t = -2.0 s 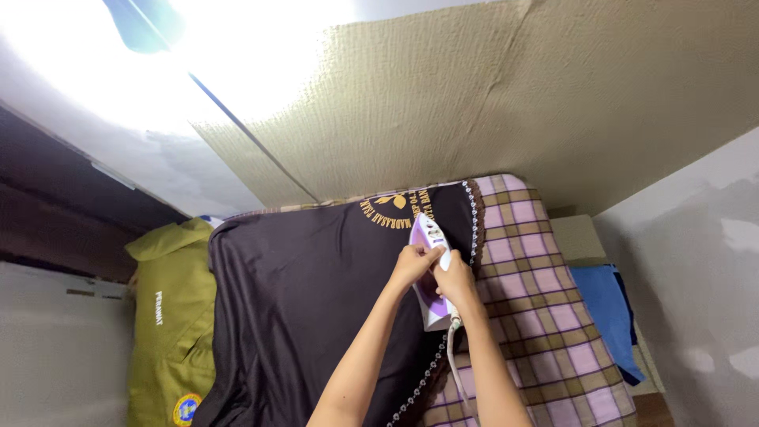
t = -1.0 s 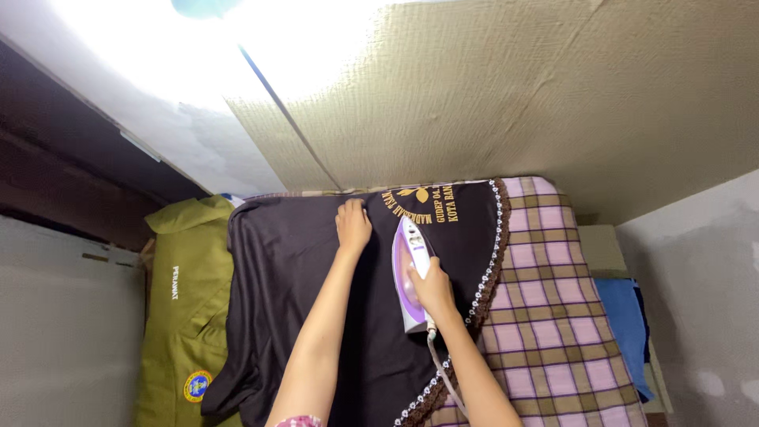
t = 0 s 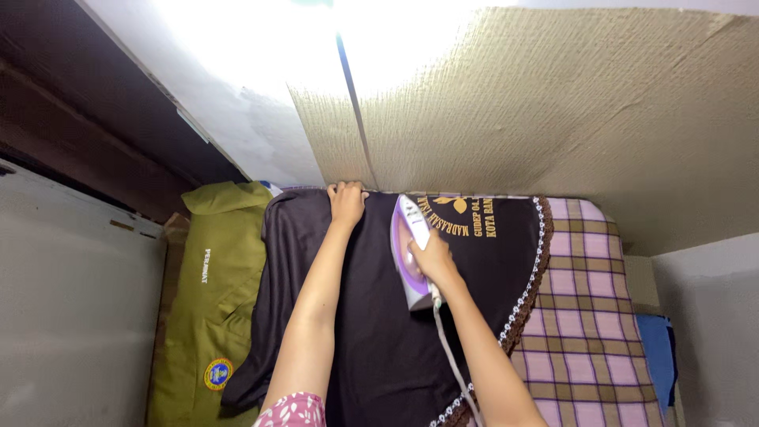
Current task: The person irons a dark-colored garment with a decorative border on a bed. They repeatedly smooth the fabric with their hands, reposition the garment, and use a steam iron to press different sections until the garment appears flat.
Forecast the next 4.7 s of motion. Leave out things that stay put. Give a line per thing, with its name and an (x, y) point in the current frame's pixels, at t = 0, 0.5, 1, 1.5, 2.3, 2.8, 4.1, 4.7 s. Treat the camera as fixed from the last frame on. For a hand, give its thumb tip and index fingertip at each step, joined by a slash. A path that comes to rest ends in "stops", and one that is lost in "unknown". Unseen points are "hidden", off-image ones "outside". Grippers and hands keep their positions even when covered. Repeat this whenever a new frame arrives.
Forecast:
purple and white steam iron: (414, 251) (399, 258) (426, 246) (519, 252) (410, 291) (405, 304) (516, 300) (418, 356)
left hand: (366, 194)/(360, 191) (365, 195)/(360, 193) (346, 196)/(342, 189) (432, 248)/(428, 221) (365, 281)/(355, 258) (366, 282)/(357, 258) (365, 285)/(355, 261) (374, 302)/(375, 277)
right hand: (409, 244)/(426, 243) (394, 248)/(415, 240) (423, 242)/(445, 230) (523, 238)/(538, 239) (408, 285)/(429, 277) (401, 298)/(421, 289) (520, 290)/(535, 291) (420, 356)/(430, 339)

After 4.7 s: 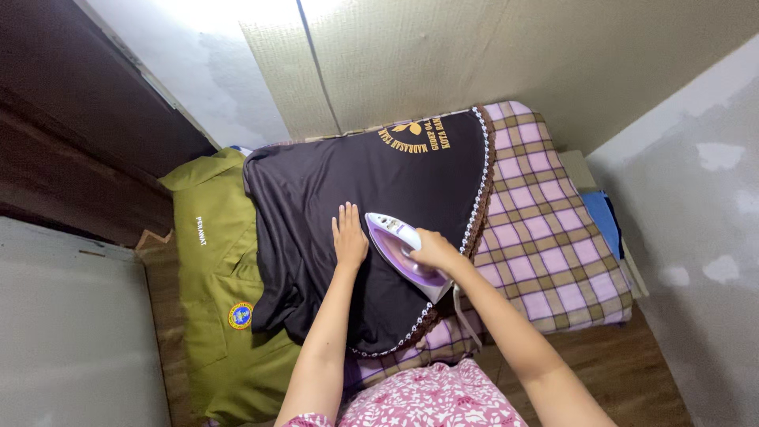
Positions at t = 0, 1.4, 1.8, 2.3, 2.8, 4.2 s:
purple and white steam iron: (408, 255) (470, 212) (446, 266) (404, 205) (387, 184) (429, 223)
left hand: (358, 227)/(353, 205) (470, 289)/(466, 276) (370, 244)/(366, 240) (344, 246)/(331, 230) (345, 245)/(330, 226) (353, 239)/(346, 217)
right hand: (409, 253)/(414, 240) (483, 212)/(471, 201) (467, 266)/(446, 258) (414, 200)/(411, 188) (389, 178)/(392, 167) (435, 219)/(436, 208)

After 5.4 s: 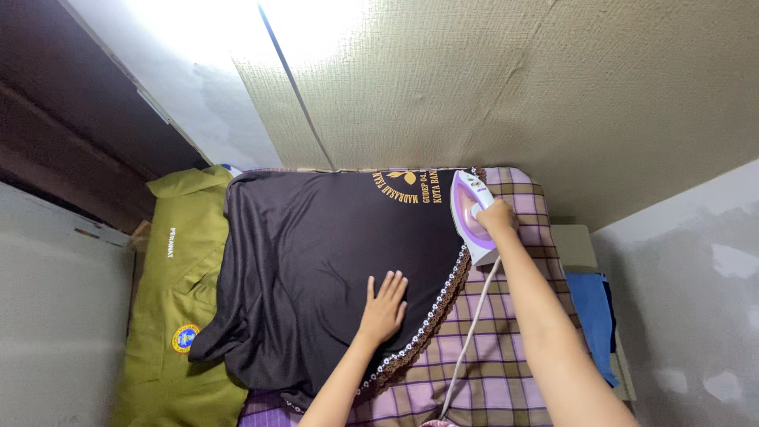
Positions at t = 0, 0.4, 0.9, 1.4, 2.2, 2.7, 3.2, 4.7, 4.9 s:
purple and white steam iron: (476, 217) (454, 241) (406, 323) (389, 266) (408, 248) (481, 284) (532, 294) stops
dark garment with lace border and gold logo: (334, 273) (334, 273) (334, 273) (334, 273) (334, 273) (334, 273) (344, 276) (433, 277) (377, 289)
left hand: (404, 303)/(403, 278) (417, 333)/(421, 310) (375, 407)/(386, 378) (385, 389)/(386, 365) (392, 386)/(386, 363) (411, 363)/(420, 329) (418, 332)/(422, 325) (378, 282)/(391, 242) (277, 240)/(276, 201)
right hand: (473, 211)/(489, 207) (464, 238)/(461, 227) (424, 324)/(411, 311) (399, 265)/(400, 252) (411, 245)/(420, 234) (479, 279)/(497, 272) (530, 286)/(549, 270) (598, 236)/(596, 228) (626, 254)/(610, 230)

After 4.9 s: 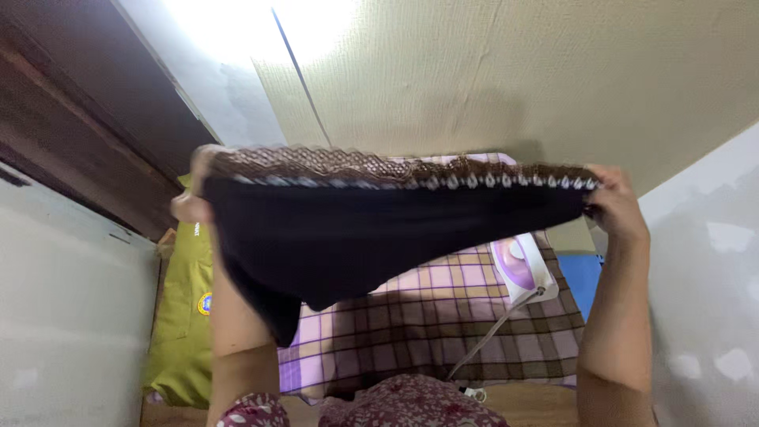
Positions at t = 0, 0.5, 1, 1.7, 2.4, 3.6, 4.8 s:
dark garment with lace border and gold logo: (368, 231) (357, 274) (359, 255) (351, 254) stops
left hand: (285, 178)/(284, 151) (263, 183)/(258, 170) (255, 175)/(249, 174) (439, 313)/(434, 305) (391, 255)/(382, 233) (370, 363)/(391, 335) (320, 342)/(340, 322)
right hand: (578, 193)/(564, 176) (455, 194)/(457, 186) (443, 160)/(444, 156) (465, 185)/(483, 178) (406, 240)/(405, 218) (412, 330)/(412, 337) (399, 360)/(403, 363)

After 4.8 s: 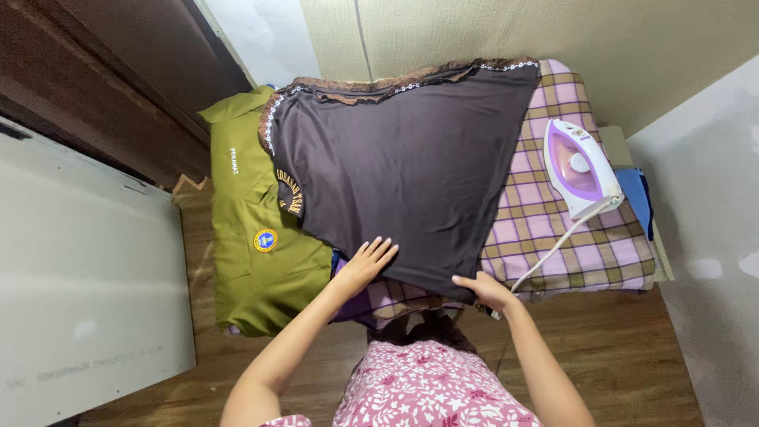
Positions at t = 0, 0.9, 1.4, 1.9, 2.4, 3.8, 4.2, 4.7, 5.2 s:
purple and white steam iron: (581, 167) (581, 167) (581, 167) (581, 167) (581, 167) (486, 175) (383, 198) (372, 192) (380, 214)
dark garment with lace border and gold logo: (401, 172) (397, 172) (397, 172) (393, 164) (393, 155) (404, 167) stops
left hand: (373, 265)/(394, 245) (386, 188)/(376, 166) (388, 166)/(381, 145) (406, 104)/(406, 78) (408, 90)/(398, 72) (368, 181)/(352, 160) (338, 185)/(326, 167) (338, 188)/(329, 168) (336, 191)/(330, 168)
right hand: (454, 279)/(453, 281) (478, 194)/(498, 173) (474, 166)/(489, 144) (514, 95)/(543, 83) (527, 78)/(548, 71) (481, 166)/(487, 139) (380, 185)/(376, 163) (375, 181)/(370, 161) (383, 204)/(377, 179)

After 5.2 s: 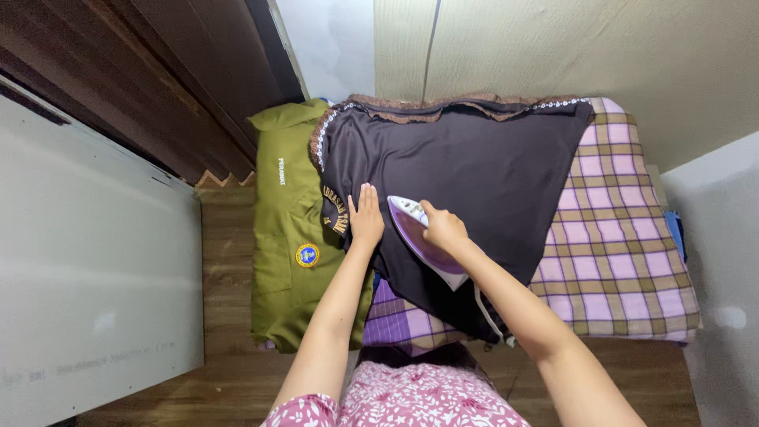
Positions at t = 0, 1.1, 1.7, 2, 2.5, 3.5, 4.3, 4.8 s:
purple and white steam iron: (427, 242) (478, 239) (477, 276) (527, 298) (486, 294) (551, 191) (516, 250) (479, 219)
left hand: (375, 210)/(371, 187) (460, 227)/(466, 208) (449, 289)/(447, 264) (498, 307)/(498, 284) (459, 292)/(469, 274) (527, 170)/(547, 155) (484, 237)/(495, 222) (446, 219)/(456, 203)
right hand: (428, 230)/(423, 204) (468, 229)/(475, 216) (463, 286)/(463, 267) (507, 311)/(513, 289) (468, 293)/(481, 282) (545, 168)/(554, 164) (513, 241)/(509, 227) (471, 218)/(470, 207)

